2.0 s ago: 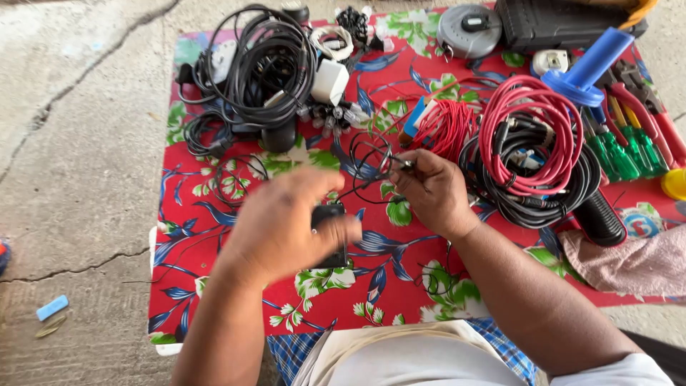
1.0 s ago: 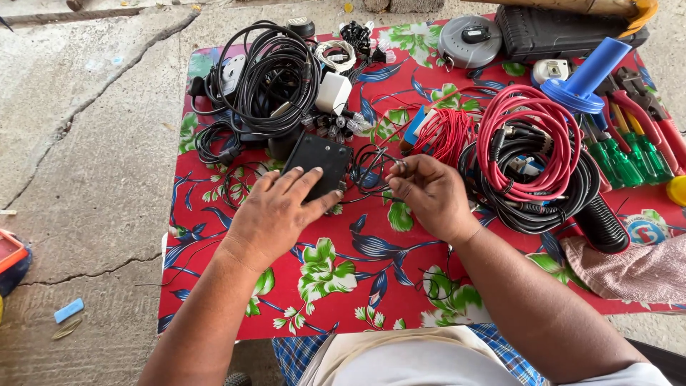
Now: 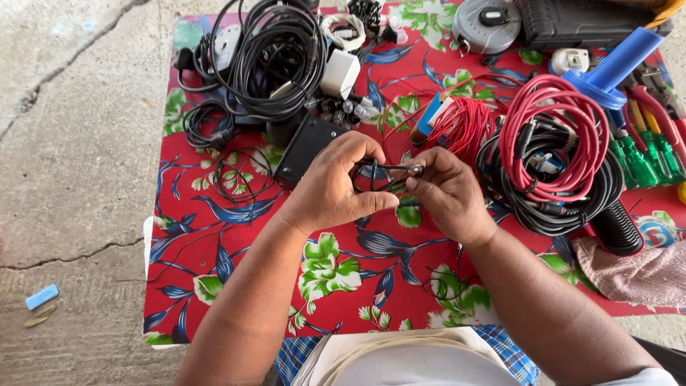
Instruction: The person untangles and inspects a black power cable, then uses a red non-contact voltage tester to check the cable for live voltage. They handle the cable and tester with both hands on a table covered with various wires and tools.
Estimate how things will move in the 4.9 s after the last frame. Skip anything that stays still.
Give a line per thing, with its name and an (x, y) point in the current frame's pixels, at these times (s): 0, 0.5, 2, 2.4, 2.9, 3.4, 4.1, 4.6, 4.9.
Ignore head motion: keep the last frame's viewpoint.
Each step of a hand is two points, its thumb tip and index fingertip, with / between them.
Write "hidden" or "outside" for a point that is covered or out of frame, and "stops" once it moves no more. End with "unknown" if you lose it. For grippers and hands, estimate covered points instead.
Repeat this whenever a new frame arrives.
thin black power cable: (384, 179) (384, 175) (401, 155) (405, 156) (405, 160) (406, 168) (392, 167) (399, 178) (429, 156)
left hand: (394, 202)/(375, 161) (350, 162)/(363, 142) (361, 149)/(344, 114) (375, 166)/(376, 134) (387, 192)/(386, 129) (382, 165)/(380, 143) (372, 169)/(384, 136) (398, 193)/(396, 143) (412, 192)/(404, 158)
right hand: (411, 181)/(414, 170) (417, 171)/(415, 163) (425, 171)/(433, 162) (425, 173)/(436, 162) (425, 175)/(428, 166) (442, 163)/(439, 158) (414, 204)/(449, 133) (394, 212)/(406, 201) (463, 171)/(473, 162)

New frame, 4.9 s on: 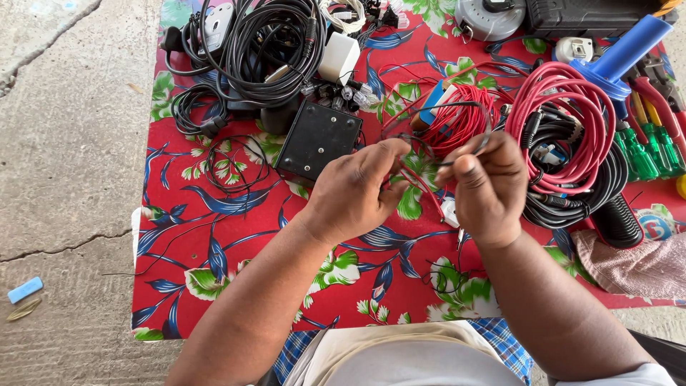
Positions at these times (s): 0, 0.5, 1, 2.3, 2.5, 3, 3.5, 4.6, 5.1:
thin black power cable: (431, 145) (452, 113) (397, 160) (385, 198) (385, 196) (383, 200) (386, 199) (368, 171) (365, 163)
left hand: (413, 183)/(405, 148) (338, 121)/(343, 101) (340, 124)/(350, 105) (378, 161)/(375, 116) (367, 157)/(362, 152) (383, 164)/(392, 176) (396, 173)/(383, 194) (350, 131)/(377, 121) (341, 149)/(370, 101)
right hand: (467, 161)/(477, 152) (525, 166)/(523, 151) (506, 185)/(507, 175) (413, 176)/(417, 166) (405, 180)/(411, 169) (401, 181)/(412, 172) (395, 187)/(402, 172) (383, 215)/(374, 202) (383, 239)/(376, 212)

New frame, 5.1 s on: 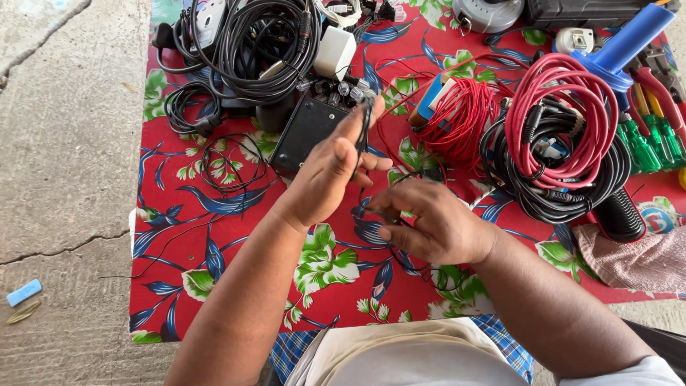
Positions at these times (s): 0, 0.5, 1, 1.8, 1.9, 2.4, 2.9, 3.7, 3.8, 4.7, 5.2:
thin black power cable: (363, 161) (406, 164) (394, 165) (393, 180) (395, 175) (380, 180) (361, 144) (397, 168) (406, 166) (384, 166) (376, 160)
white plug on thin red wire: hidden hidden hidden hidden hidden hidden hidden hidden hidden (407, 221) (394, 231)
left hand: (338, 148)/(369, 97) (398, 202)/(405, 132) (395, 182)/(414, 144) (398, 195)/(406, 203) (393, 186)/(409, 196) (337, 205)/(410, 183) (287, 162)/(383, 96) (391, 232)/(409, 134) (394, 243)/(422, 151) (378, 168)/(395, 179) (363, 162)/(389, 171)
right hand: (383, 237)/(376, 210) (399, 209)/(404, 199) (400, 191)/(407, 174) (405, 180)/(418, 166) (409, 176)/(415, 164) (398, 191)/(390, 167) (383, 197)/(379, 169) (405, 216)/(401, 214) (402, 201)/(405, 201) (424, 162)/(433, 149) (408, 184)/(412, 177)

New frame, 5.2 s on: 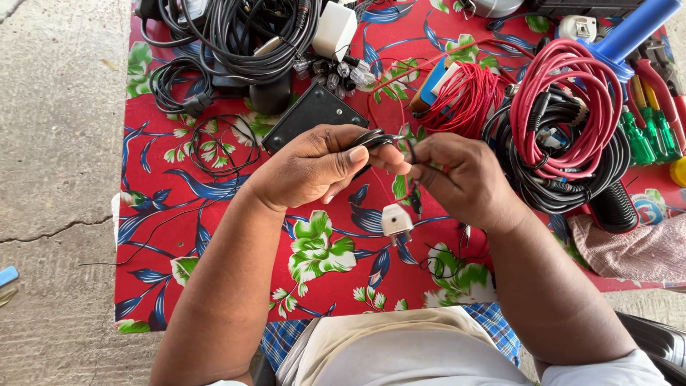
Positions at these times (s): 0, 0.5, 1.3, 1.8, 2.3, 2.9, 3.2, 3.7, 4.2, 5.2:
thin black power cable: (379, 146) (380, 139) (348, 128) (349, 127) (357, 141) (380, 150) (383, 153) (386, 158) stops
white plug on thin red wire: (397, 220) (416, 206) stops
left hand: (367, 148)/(393, 157) (362, 144)/(392, 154) (255, 127)/(385, 88) (249, 121)/(380, 81) (261, 119)/(400, 119) (355, 173)/(382, 178) (382, 171)/(372, 175) (376, 163)/(380, 168) (376, 153)/(385, 165) (388, 160)/(385, 154)
right hand: (412, 172)/(416, 163) (426, 159)/(435, 146) (377, 190)/(401, 123) (370, 215)/(365, 183) (385, 181)/(393, 152) (406, 158)/(408, 127) (395, 186)/(406, 132) (398, 186)/(406, 131) (429, 172)/(419, 109) (405, 162)/(424, 133)

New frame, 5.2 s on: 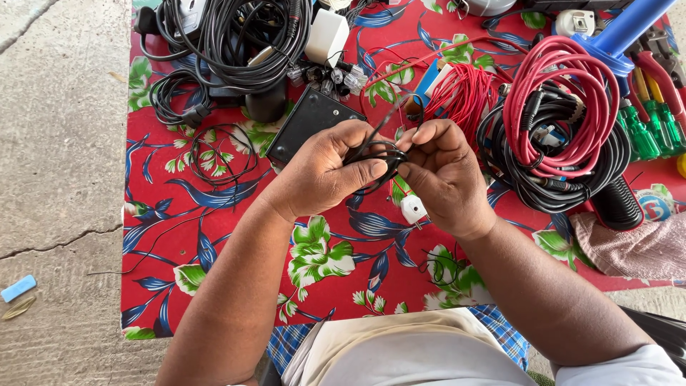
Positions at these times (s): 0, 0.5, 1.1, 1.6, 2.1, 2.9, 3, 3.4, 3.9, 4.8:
thin black power cable: (381, 161) (383, 160) (377, 145) (379, 152) (380, 155) (389, 176) (389, 176) (385, 168) (373, 165) (366, 160)
left hand: (381, 164)/(379, 159) (386, 162)/(395, 150) (390, 159)/(375, 166) (383, 150)/(375, 163) (383, 150)/(376, 161) (385, 149)/(389, 145) (386, 145)/(388, 144) (375, 132)/(376, 138) (364, 124)/(370, 125) (354, 121)/(360, 120)
right hand: (399, 166)/(416, 137) (398, 163)/(419, 143) (388, 181)/(405, 149) (380, 195)/(393, 152) (399, 183)/(406, 160) (489, 208)/(467, 224) (533, 178)/(505, 210) (523, 190)/(485, 187) (461, 202)/(411, 167) (387, 199)/(390, 189)

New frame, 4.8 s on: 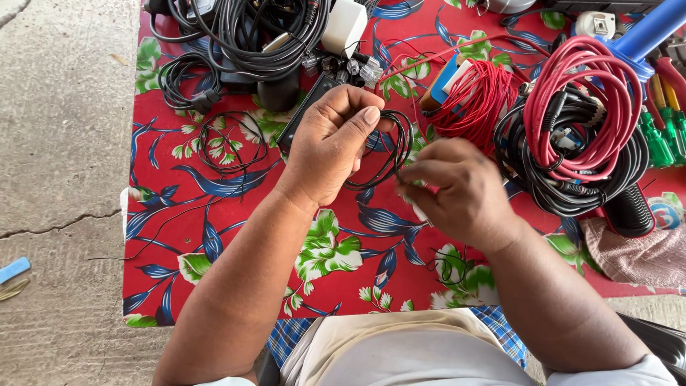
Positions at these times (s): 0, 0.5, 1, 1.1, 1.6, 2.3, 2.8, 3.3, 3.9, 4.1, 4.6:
thin black power cable: (384, 150) (392, 161) (405, 165) (407, 164) (402, 155) (412, 154) (388, 131) (387, 131) (407, 129) (406, 133) (403, 148)
left hand: (374, 109)/(380, 109) (391, 123)/(394, 122) (399, 131)/(402, 127) (399, 132)/(400, 126) (393, 128)/(395, 116) (398, 129)/(397, 121) (357, 99)/(357, 88) (360, 98)/(360, 90) (377, 109)/(379, 105) (382, 111)/(381, 106) (390, 131)/(391, 119)
right hand: (402, 191)/(406, 181) (414, 173)/(414, 165) (461, 159)/(444, 150) (435, 172)/(441, 148) (412, 174)/(464, 133) (420, 170)/(424, 160) (435, 197)/(419, 194) (404, 202)/(402, 186) (425, 170)/(456, 131) (426, 176)/(443, 131) (399, 183)/(406, 173)

